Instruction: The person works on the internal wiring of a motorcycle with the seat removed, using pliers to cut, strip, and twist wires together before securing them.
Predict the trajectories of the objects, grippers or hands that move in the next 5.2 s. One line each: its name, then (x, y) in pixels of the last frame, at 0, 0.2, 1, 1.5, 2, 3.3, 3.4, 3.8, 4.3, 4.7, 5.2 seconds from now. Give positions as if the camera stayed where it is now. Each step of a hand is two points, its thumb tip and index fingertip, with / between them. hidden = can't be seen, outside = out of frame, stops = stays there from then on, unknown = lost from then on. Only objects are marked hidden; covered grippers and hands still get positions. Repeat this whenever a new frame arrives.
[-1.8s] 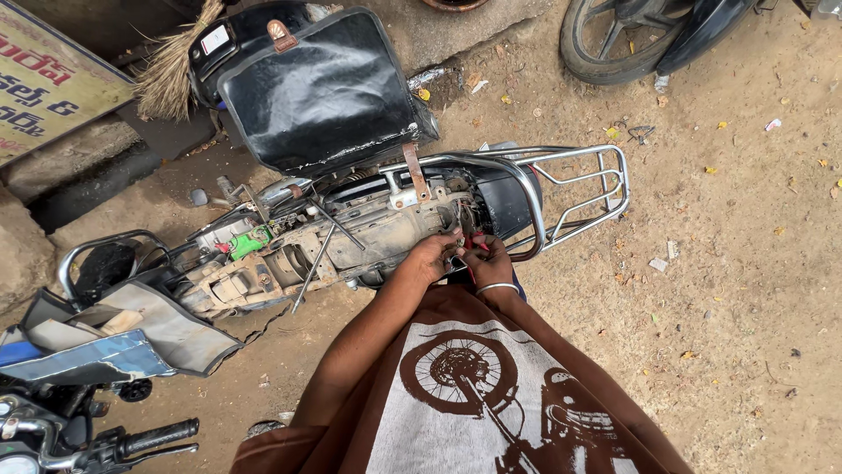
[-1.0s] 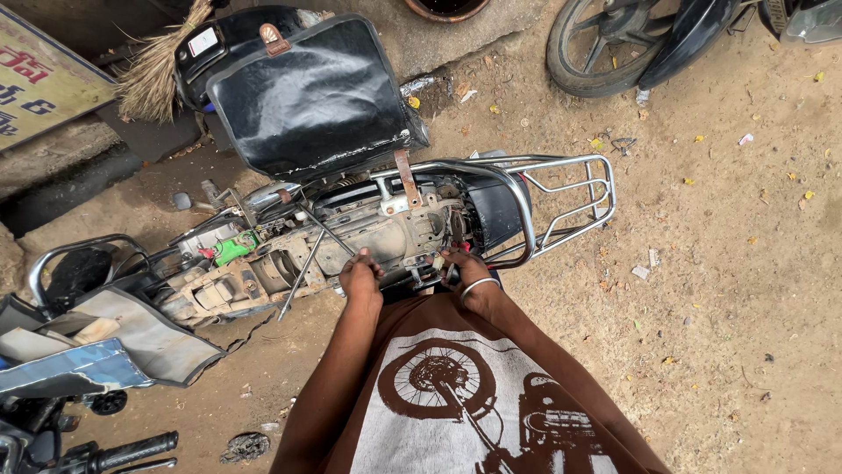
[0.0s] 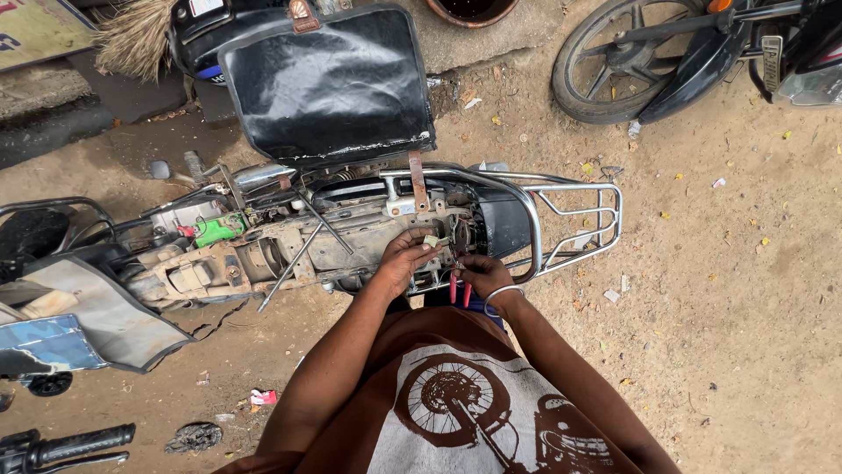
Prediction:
red-handled pliers: (460, 283) (457, 284) (454, 275) (458, 250) (460, 245) (451, 268) (449, 267) (468, 253) (465, 267) stops
wire bundle with white connectors: (438, 244) (439, 245) (439, 244) (434, 245) (429, 229) (438, 221) (438, 220) (442, 233) (448, 237) (448, 239) (454, 236)
left hand: (429, 246)/(431, 233) (431, 248)/(431, 235) (431, 249)/(430, 237) (420, 236)/(427, 230) (422, 212)/(423, 219) (431, 211)/(428, 218) (431, 211)/(430, 217) (438, 228)/(443, 229) (440, 242)/(442, 232) (441, 239)/(442, 228) (446, 231)/(451, 225)
right hand: (456, 270)/(456, 263) (450, 275)/(455, 265) (440, 271)/(447, 264) (440, 272)/(445, 261) (428, 249)/(433, 231) (452, 276)/(445, 264) (447, 276)/(443, 258) (464, 258)/(460, 244) (466, 280)/(469, 266) (460, 279)/(468, 259) (460, 278)/(466, 258)

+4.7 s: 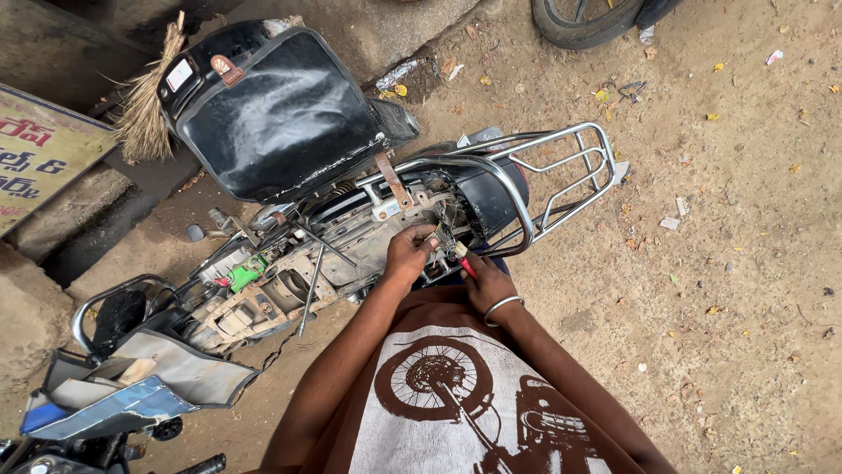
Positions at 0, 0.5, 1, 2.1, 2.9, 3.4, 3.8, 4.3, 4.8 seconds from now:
red-handled pliers: (463, 261) (465, 264) (459, 256) (451, 253) (454, 263) (449, 262) (452, 263) (482, 273) (453, 265)
wire bundle with white connectors: (445, 238) (446, 235) (437, 230) (428, 219) (435, 236) (430, 236) (429, 226) (445, 234) (435, 238)
left hand: (437, 241)/(436, 229) (436, 234)/(441, 225) (423, 224)/(426, 229) (421, 218)/(420, 217) (427, 238)/(426, 225) (406, 220)/(423, 222) (406, 221)/(422, 226) (424, 222)/(433, 228) (419, 222)/(427, 235)
right hand: (466, 275)/(469, 253) (463, 275)/(465, 253) (458, 270)/(457, 249) (452, 267)/(454, 244) (452, 274)/(455, 248) (444, 269)/(443, 250) (450, 264)/(435, 264) (476, 282)/(480, 269) (451, 274)/(453, 260)

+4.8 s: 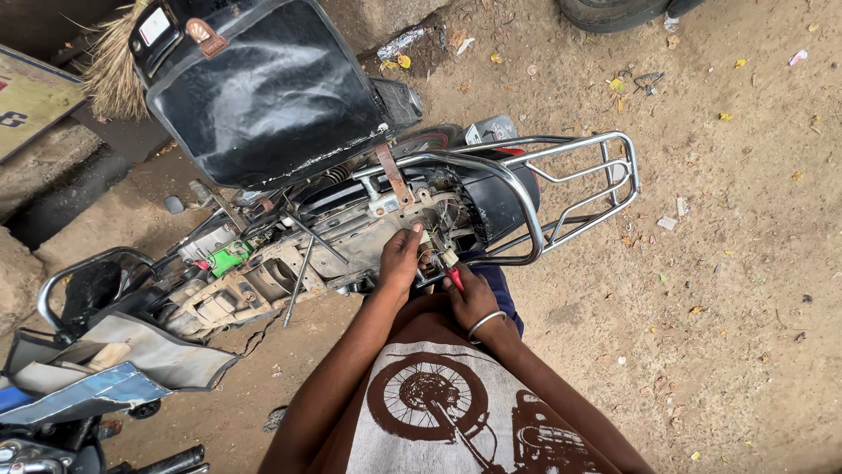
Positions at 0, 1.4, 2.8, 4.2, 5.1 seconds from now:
red-handled pliers: (451, 273) (471, 227) (474, 254) (481, 295) (467, 260)
wire bundle with white connectors: (434, 244) (453, 237) (451, 233) (457, 229) (449, 240)
left hand: (418, 227)/(425, 239) (446, 244)/(457, 227) (456, 235)/(457, 222) (454, 208)/(457, 212) (456, 214)/(461, 222)
right hand: (448, 283)/(451, 267) (463, 234)/(476, 221) (474, 274)/(488, 247) (484, 264)/(489, 261) (457, 258)/(455, 249)

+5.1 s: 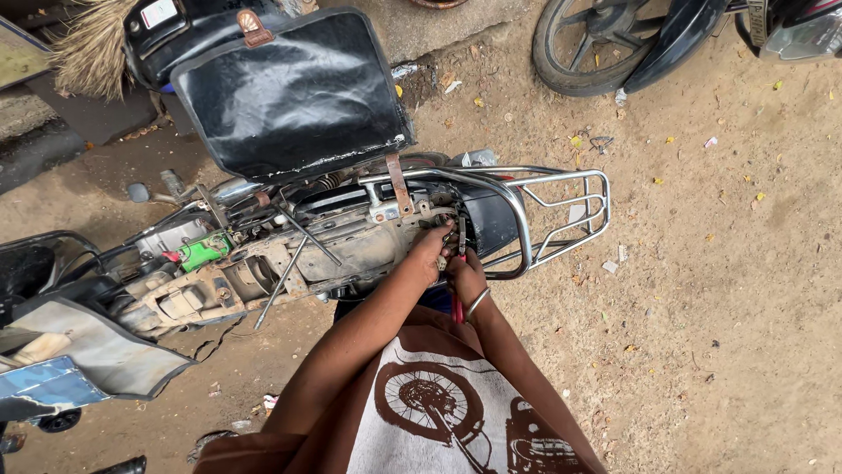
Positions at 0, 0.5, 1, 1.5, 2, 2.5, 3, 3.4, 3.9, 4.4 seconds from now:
red-handled pliers: (460, 266) (460, 304) (462, 285) (491, 302) (501, 309) (490, 291) (486, 290) (485, 289) (517, 343) (483, 290)
left hand: (453, 221)/(458, 230) (437, 218)/(440, 222) (419, 273)/(415, 267) (447, 262)/(447, 241) (442, 262)/(447, 256) (444, 264)/(439, 245) (447, 257)/(450, 248) (462, 247)/(457, 246) stops
right hand: (452, 263)/(450, 255) (470, 270)/(471, 265) (452, 292)/(470, 278) (498, 309)/(488, 300) (498, 311)/(497, 311) (495, 299)/(490, 295) (485, 294)/(477, 288) (481, 289)/(478, 290) (506, 343)/(510, 335) (481, 299)/(482, 288)

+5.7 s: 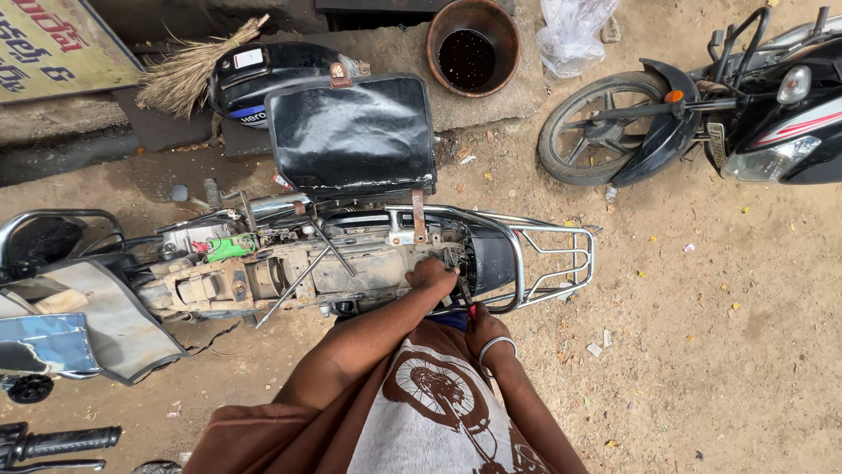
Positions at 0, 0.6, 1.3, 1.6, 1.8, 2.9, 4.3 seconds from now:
red-handled pliers: (471, 307) (518, 387) (491, 346) (440, 276) (387, 239) (398, 235) (398, 235)
wire bundle with white connectors: (451, 266) (446, 268) (438, 261) (412, 266) (412, 266) (435, 271) (425, 278)
left hand: (457, 269)/(441, 275) (451, 271)/(441, 278) (426, 275)/(430, 276) (344, 285)/(345, 286) (318, 316)/(314, 318) (432, 301)/(421, 276) (418, 282)/(414, 282)
right hand: (470, 316)/(476, 311) (519, 400)/(523, 395) (489, 358)/(493, 337) (449, 291)/(440, 260) (412, 249)/(385, 235) outside/(508, 471) (430, 287)/(431, 283)

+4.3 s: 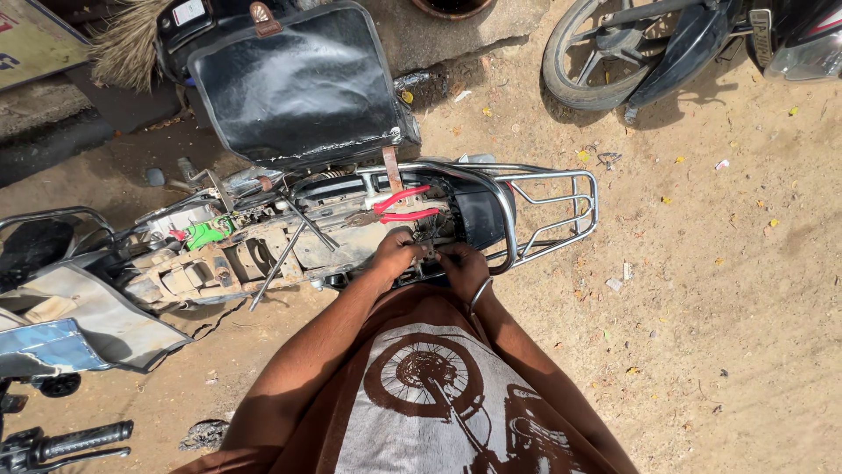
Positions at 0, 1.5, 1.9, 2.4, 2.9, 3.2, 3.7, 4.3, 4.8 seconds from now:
left hand: (426, 251)/(421, 250) (431, 239)/(432, 242) (432, 240)/(426, 244) (429, 240)/(431, 245) (420, 230)/(425, 230) (423, 231)/(425, 231) (419, 228)/(412, 205) (311, 292)/(283, 237) (257, 302)/(207, 240)
right hand: (437, 256)/(439, 252) (437, 244)/(439, 239) (442, 237)/(442, 241) (437, 246)/(439, 238) (437, 242)/(442, 231) (439, 233)/(432, 235) (529, 275)/(525, 265) (494, 307)/(492, 293) (474, 296)/(474, 285)

